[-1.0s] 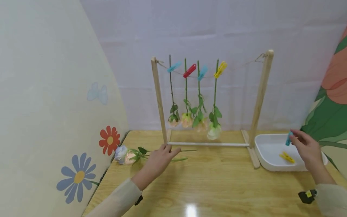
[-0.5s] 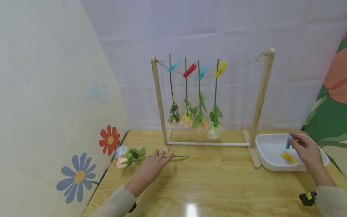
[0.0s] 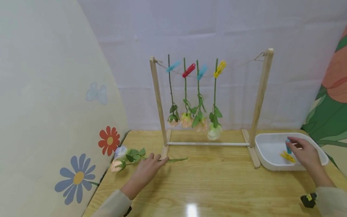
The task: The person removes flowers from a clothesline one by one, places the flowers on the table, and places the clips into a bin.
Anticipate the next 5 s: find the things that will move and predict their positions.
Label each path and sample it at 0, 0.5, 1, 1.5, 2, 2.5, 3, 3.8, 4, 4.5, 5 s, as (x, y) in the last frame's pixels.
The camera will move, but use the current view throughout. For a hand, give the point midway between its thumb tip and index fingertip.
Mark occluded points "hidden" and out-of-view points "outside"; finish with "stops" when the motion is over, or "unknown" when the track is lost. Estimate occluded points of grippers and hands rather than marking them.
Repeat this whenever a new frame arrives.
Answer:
teal clothespin: (288, 146) (288, 148) (283, 152) (277, 156) stops
left hand: (151, 160) (148, 162) (146, 163) (150, 160) (156, 150) (161, 143) (167, 135) (171, 122) (173, 119) (179, 111) unknown
right hand: (274, 139) (272, 142) (269, 140) (268, 136) (264, 125) (259, 118) (254, 110) (245, 95) (241, 91) (237, 83) unknown

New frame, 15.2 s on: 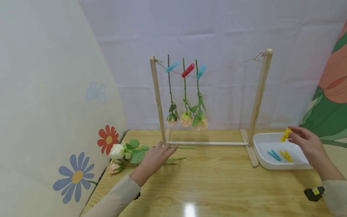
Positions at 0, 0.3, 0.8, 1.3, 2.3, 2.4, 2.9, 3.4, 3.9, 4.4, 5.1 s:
white rose: (134, 151) (133, 152) (132, 154) (128, 157) (125, 159) stops
yellow clothespin: (286, 135) (286, 135) (287, 136) (291, 138) (300, 142) (300, 143) (290, 152) stops
left hand: (159, 149) (157, 150) (154, 152) (151, 153) (148, 158) (148, 158) (147, 157) (149, 153) (154, 145) (159, 140) (166, 132)
right hand: (273, 130) (274, 131) (274, 130) (280, 131) (290, 135) (290, 136) (289, 136) (283, 129) (274, 125) (264, 120) (253, 110)

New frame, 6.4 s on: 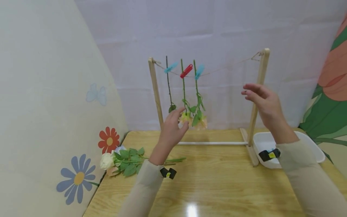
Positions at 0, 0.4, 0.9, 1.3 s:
left hand: (176, 114) (179, 108) (181, 102) unknown
right hand: (232, 89) (227, 83) (218, 75) unknown

